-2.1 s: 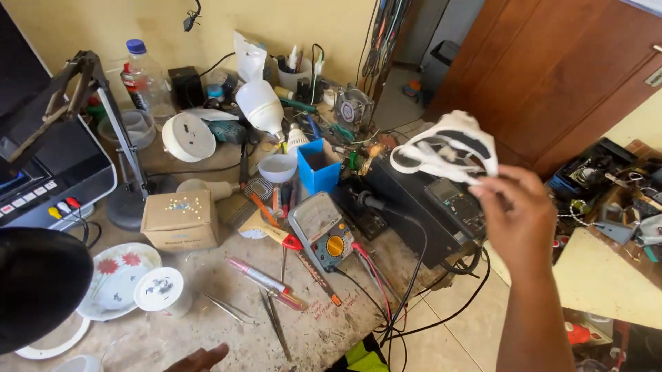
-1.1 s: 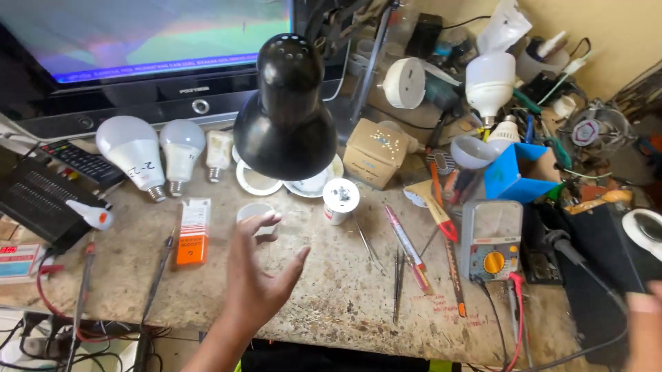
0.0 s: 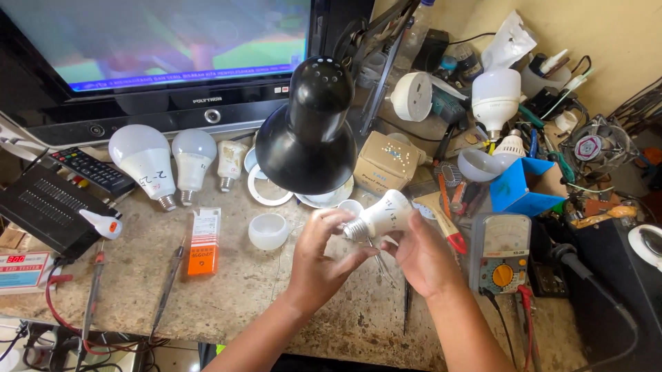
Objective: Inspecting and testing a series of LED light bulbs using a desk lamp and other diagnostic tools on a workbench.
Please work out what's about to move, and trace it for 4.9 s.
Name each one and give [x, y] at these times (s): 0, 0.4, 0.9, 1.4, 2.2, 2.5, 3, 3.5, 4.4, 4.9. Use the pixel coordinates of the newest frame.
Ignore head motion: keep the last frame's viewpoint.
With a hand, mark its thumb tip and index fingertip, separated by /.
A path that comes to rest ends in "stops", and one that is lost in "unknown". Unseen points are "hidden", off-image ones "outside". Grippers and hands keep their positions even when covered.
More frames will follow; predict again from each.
LED bulb without dome: [381, 217] [351, 254] [349, 261] [336, 260] stops
black desk lamp: [307, 134] [307, 134] [307, 134] [307, 134] [325, 144] [326, 150] [335, 149] [326, 148] stops
left hand: [373, 251]/[354, 218] [331, 269]/[326, 243] [333, 279]/[331, 257] [322, 219]/[272, 187] [335, 102]/[303, 109] [337, 107]/[300, 114] [327, 114]/[296, 116] [280, 134]/[284, 115] [258, 154]/[282, 120] [253, 150]/[283, 125]
right hand: [413, 214]/[388, 201] [368, 284]/[366, 228] [368, 286]/[363, 246] [390, 243]/[392, 215] [384, 160]/[336, 156] [313, 198]/[354, 146] [333, 178]/[336, 149] [357, 181]/[340, 166] [348, 189]/[340, 150] [323, 196]/[334, 140]

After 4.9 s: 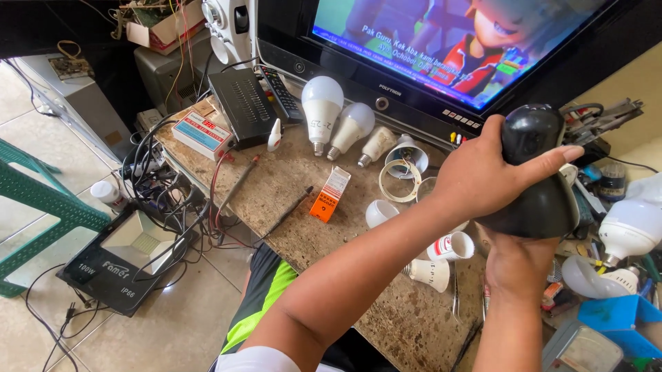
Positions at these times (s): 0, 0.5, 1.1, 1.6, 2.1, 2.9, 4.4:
black desk lamp: [532, 178] [540, 166] stops
small white LED bulb with dome: hidden [491, 280] [354, 213] [363, 183] [377, 168] [375, 187] [375, 187]
plastic rings and bulb housing bunch: [403, 172] [403, 172] [403, 172] [403, 172] [403, 172] [407, 159] [581, 233]
left hand: [574, 152]/[512, 143] [528, 179]/[481, 127] [344, 237]/[332, 215] [367, 204]/[352, 195] [392, 174]/[378, 153] [379, 140]/[386, 146] [419, 216]/[416, 176]
right hand: [497, 213]/[527, 176] [490, 299]/[510, 265] [420, 287]/[423, 253] [407, 316]/[416, 287] [419, 330]/[427, 303] [455, 337]/[461, 313] [597, 236]/[596, 214]

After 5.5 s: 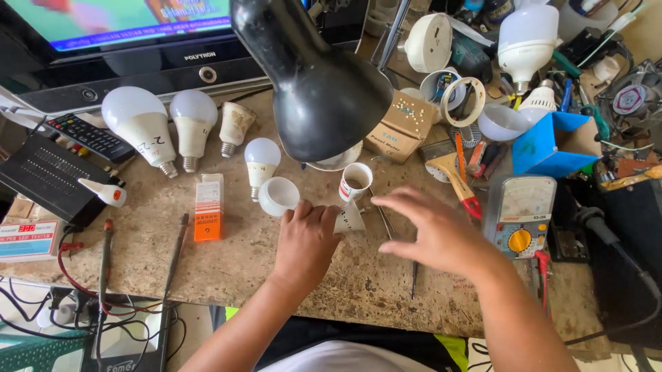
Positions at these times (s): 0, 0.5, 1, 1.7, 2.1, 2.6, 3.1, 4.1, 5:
LED bulb without dome: [349, 219] [368, 251] [406, 239] [399, 148] [369, 136] hidden hidden hidden hidden
black desk lamp: [316, 83] [316, 83] [302, 81] [317, 76] [316, 87] [317, 94] [318, 99] [317, 104] [317, 104]
left hand: [341, 241]/[334, 213] [356, 264]/[354, 229] [256, 59]/[265, 55] outside/[284, 30] [274, 1]/[268, 48] [298, 30]/[272, 52] [296, 42]/[275, 55] [295, 46]/[272, 63] [302, 57]/[264, 48]
right hand: [383, 254]/[371, 201] [373, 285]/[371, 228] [415, 281]/[428, 227] [396, 196]/[458, 141] [348, 140]/[381, 93] [339, 131]/[347, 102] [358, 109]/[347, 106] [361, 110]/[325, 127] [346, 117]/[322, 113]

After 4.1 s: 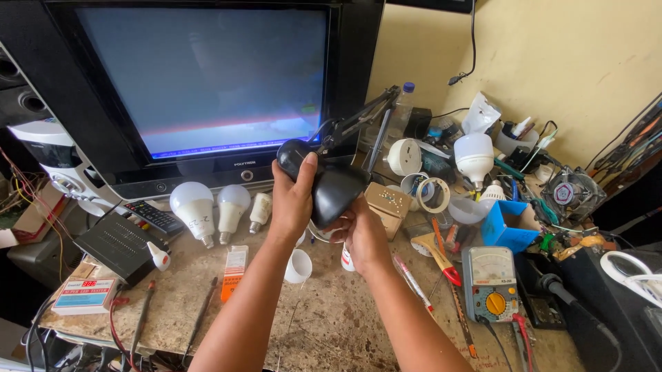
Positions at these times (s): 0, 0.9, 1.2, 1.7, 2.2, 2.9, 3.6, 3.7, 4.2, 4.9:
black desk lamp: [327, 186] [327, 188] [324, 187] [323, 188] [322, 187] [314, 179] [303, 175] stops
left hand: [316, 154]/[300, 165] [319, 160]/[295, 157] [315, 160]/[293, 157] [316, 160]/[297, 160] [318, 162]/[297, 159] [315, 154]/[295, 152] [315, 149]/[280, 141] [313, 151]/[277, 142] [300, 151]/[277, 143] [309, 151]/[286, 142]
right hand: [354, 192]/[331, 203] [345, 195]/[329, 193] [339, 200]/[330, 194] [341, 197]/[330, 197] [341, 198]/[334, 201] [359, 188]/[337, 195] [354, 184]/[326, 194] [352, 185]/[324, 195] [345, 185]/[322, 197] [341, 187]/[314, 193]

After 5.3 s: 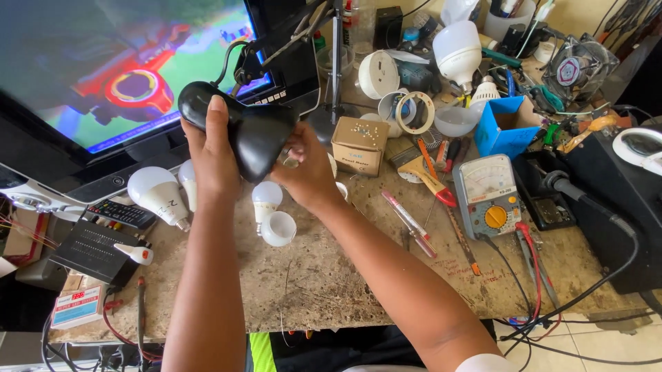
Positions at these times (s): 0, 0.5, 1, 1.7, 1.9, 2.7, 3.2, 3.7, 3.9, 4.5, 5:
LED bulb without dome: [291, 157] hidden hidden hidden [286, 165] [291, 167] [345, 153] [452, 144] [423, 168] [367, 164] [367, 172]
left hand: [224, 102]/[200, 97] [227, 101]/[205, 96] [227, 101]/[206, 95] [221, 100]/[210, 99] [223, 100]/[211, 99] [226, 104]/[210, 98] [226, 97]/[214, 96] [300, 211]/[284, 206] [329, 235]/[311, 217] [350, 210]/[316, 173] [349, 206]/[318, 181]
right hand: [265, 167]/[278, 134] [261, 161]/[269, 131] [259, 166]/[271, 136] [264, 172]/[270, 135] [250, 171]/[275, 120] [248, 179]/[276, 128] [338, 187]/[365, 145] [438, 162]/[471, 125] [404, 182]/[428, 143] [351, 181]/[374, 139] [351, 186]/[377, 151]

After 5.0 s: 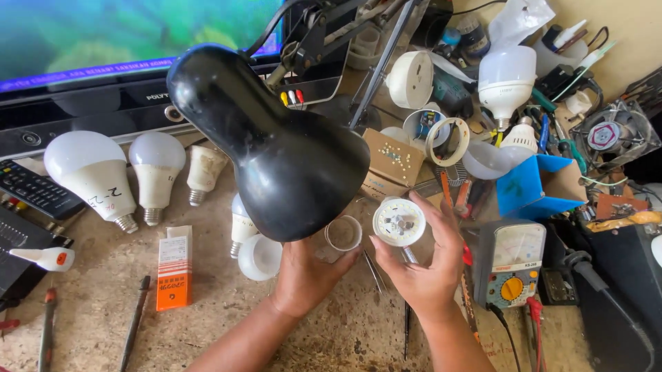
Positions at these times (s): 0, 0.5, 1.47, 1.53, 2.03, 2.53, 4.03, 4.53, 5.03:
LED bulb without dome: [398, 222] [388, 238] [338, 246] stops
small white LED bulb with dome: [243, 221] [243, 221] [243, 221] [243, 221] [243, 221] hidden [243, 211] [285, 282] [384, 253]
small white cup with red label: [343, 234] [341, 233] [330, 267] [330, 268] hidden hidden [329, 267] stops
left hand: [357, 248]/[326, 208] [356, 248]/[328, 212] [345, 266]/[331, 221] [346, 268]/[334, 221] [363, 284]/[316, 218] unknown
right hand: [375, 237]/[432, 214] [374, 265]/[427, 222] [381, 237]/[384, 207] [386, 235]/[386, 207] [568, 75]/[564, 75] [489, 115]/[495, 107] [403, 213]/[405, 208] [380, 284]/[375, 252] [377, 285]/[395, 219]

